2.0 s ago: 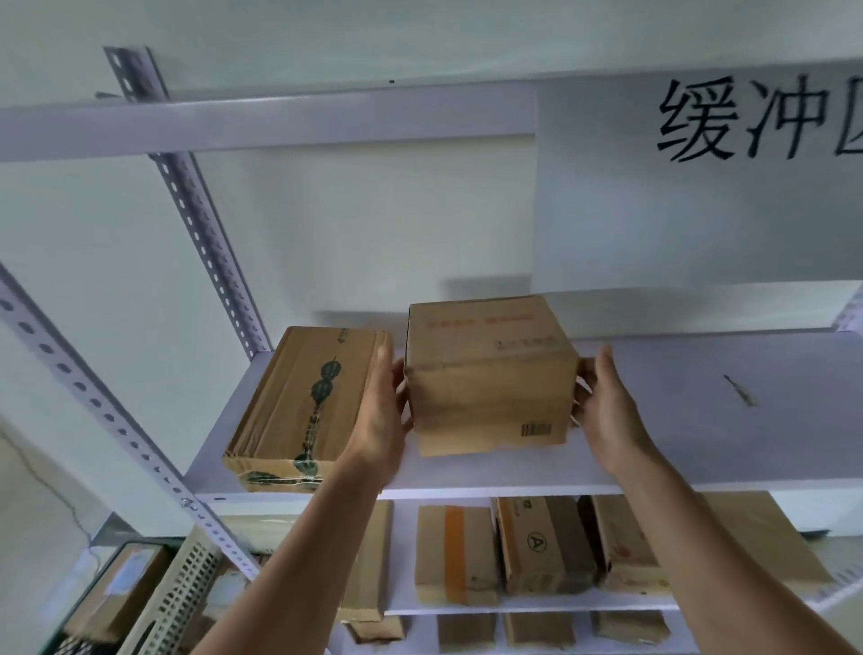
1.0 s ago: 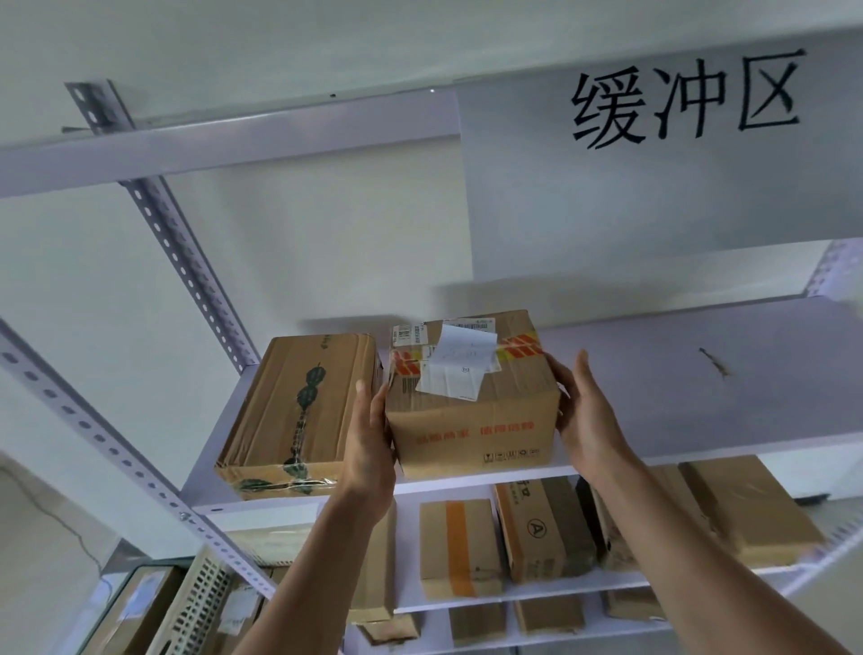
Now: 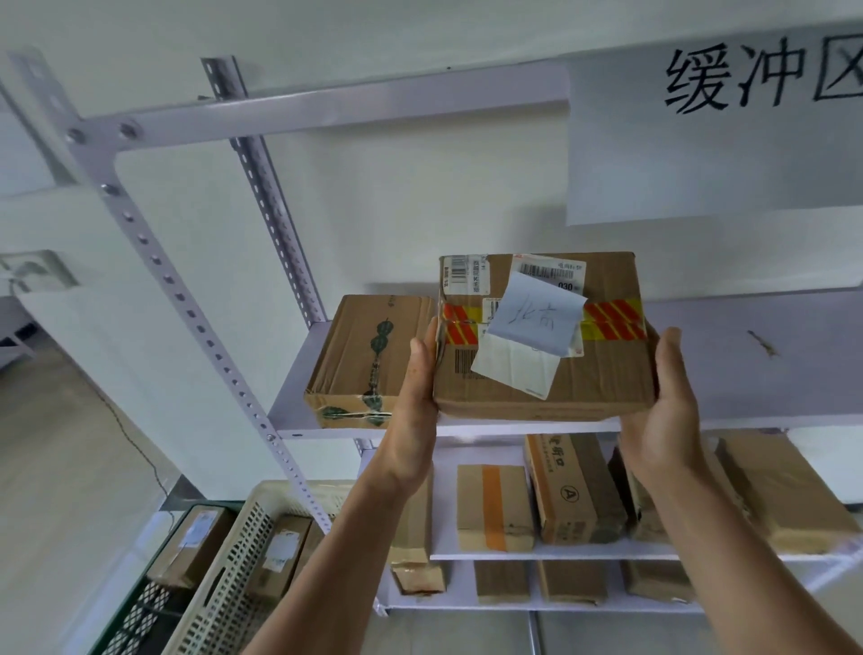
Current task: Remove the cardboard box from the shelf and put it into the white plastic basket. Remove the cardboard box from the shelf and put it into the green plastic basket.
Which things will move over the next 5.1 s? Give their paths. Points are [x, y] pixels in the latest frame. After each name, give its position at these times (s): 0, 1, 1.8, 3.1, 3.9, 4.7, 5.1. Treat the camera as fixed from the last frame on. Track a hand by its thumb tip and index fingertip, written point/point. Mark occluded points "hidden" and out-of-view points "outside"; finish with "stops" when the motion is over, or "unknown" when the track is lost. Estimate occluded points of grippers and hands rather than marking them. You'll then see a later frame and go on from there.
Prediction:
cardboard box with red-yellow striped tape: [542, 335] [73, 571] [187, 602] [247, 634] [235, 635] stops
left hand: [420, 341]/[463, 332] outside/[20, 568] [132, 588]/[170, 592] [224, 641]/[221, 635] [219, 551]/[234, 556] [188, 496]/[227, 488] [231, 411]/[280, 388]
right hand: [666, 333]/[607, 322] [159, 557]/[157, 527] [229, 572]/[250, 582] [271, 654]/[288, 635] [269, 554]/[287, 548] [233, 506]/[275, 481] [383, 454]/[414, 417]

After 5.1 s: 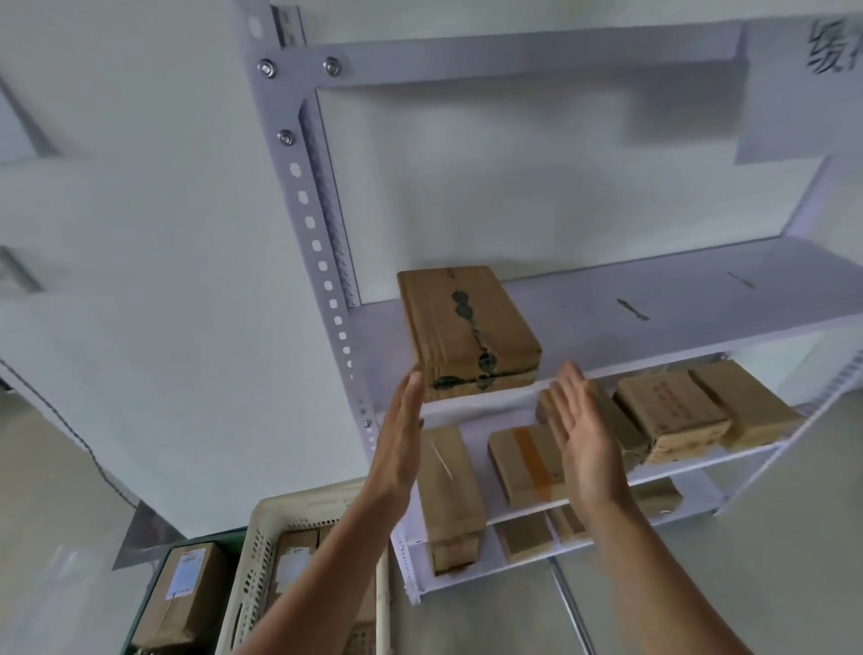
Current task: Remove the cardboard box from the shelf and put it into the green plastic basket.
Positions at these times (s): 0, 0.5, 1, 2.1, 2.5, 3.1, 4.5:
cardboard box with green-printed tape: [468, 331] [470, 328] [471, 259] [508, 312] [523, 315] [517, 407] outside
left hand: [420, 375]/[420, 356] [407, 282]/[417, 309] [388, 252]/[417, 263] [425, 307]/[464, 304] [435, 329]/[455, 312] [417, 416]/[437, 398] outside
right hand: [581, 389]/[564, 361] [534, 279]/[524, 299] [548, 248]/[519, 258] [570, 282]/[527, 291] [581, 293]/[541, 289] [583, 360]/[535, 356] outside

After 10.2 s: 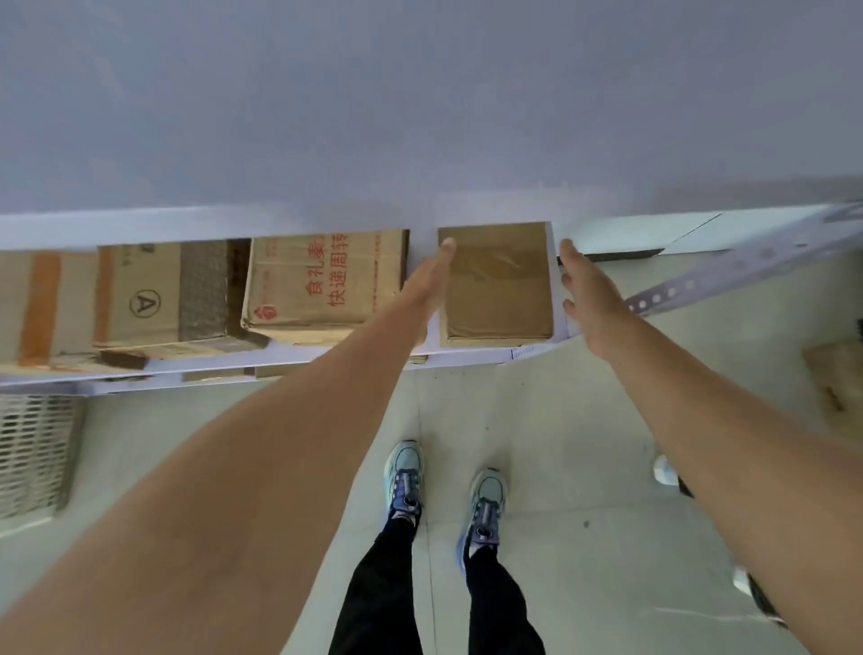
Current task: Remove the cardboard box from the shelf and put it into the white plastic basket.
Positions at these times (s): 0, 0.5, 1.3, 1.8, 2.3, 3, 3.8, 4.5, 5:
cardboard box with 7786 label: [495, 284] [508, 237] [505, 257] [486, 299] [496, 289] outside outside outside outside
left hand: [451, 241]/[436, 265] [429, 208]/[468, 234] [408, 250]/[449, 261] [414, 288]/[460, 286] [392, 301]/[440, 274] outside outside outside outside
right hand: [563, 236]/[560, 247] [581, 213]/[539, 232] [597, 244]/[543, 263] [560, 279]/[512, 282] [585, 291]/[526, 275] outside outside outside outside

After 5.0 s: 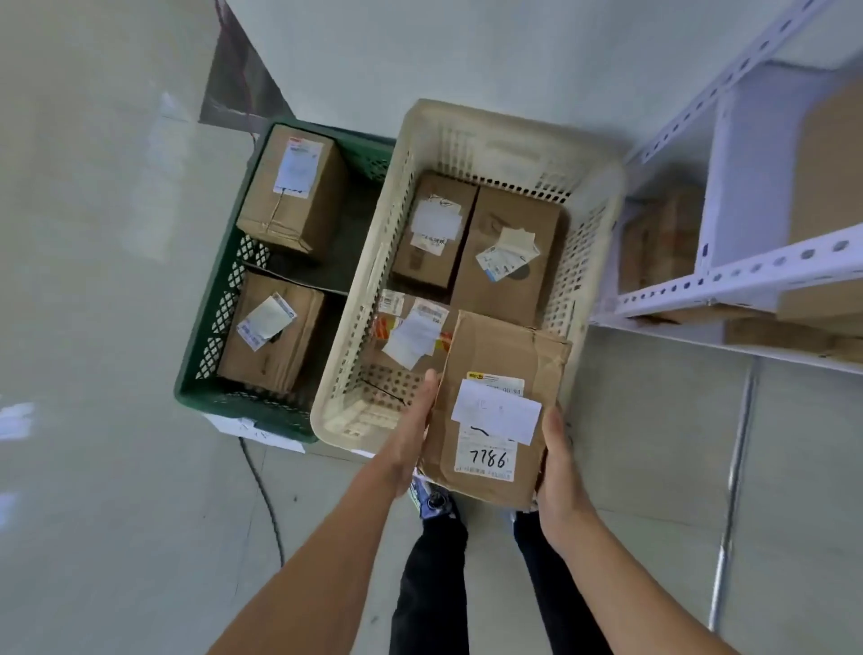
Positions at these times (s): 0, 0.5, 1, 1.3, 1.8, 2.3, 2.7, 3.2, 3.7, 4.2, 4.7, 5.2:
cardboard box with 7786 label: [495, 409] [500, 383] [494, 377] [495, 377] [499, 366] [496, 367] [502, 378] [502, 378] [502, 378] [502, 378] hidden hidden
left hand: [434, 370]/[470, 378] [460, 347]/[485, 370] [467, 347]/[464, 361] [466, 351]/[466, 364] [471, 348]/[462, 361] [478, 348]/[480, 362] [480, 323]/[485, 329] [654, 215]/[625, 226] unknown
right hand: [543, 401]/[521, 393] [532, 376]/[531, 376] [516, 379]/[519, 377] [512, 389]/[512, 390] [507, 381]/[526, 377] [501, 377]/[493, 381] [541, 337]/[530, 336] outside/[857, 271] unknown

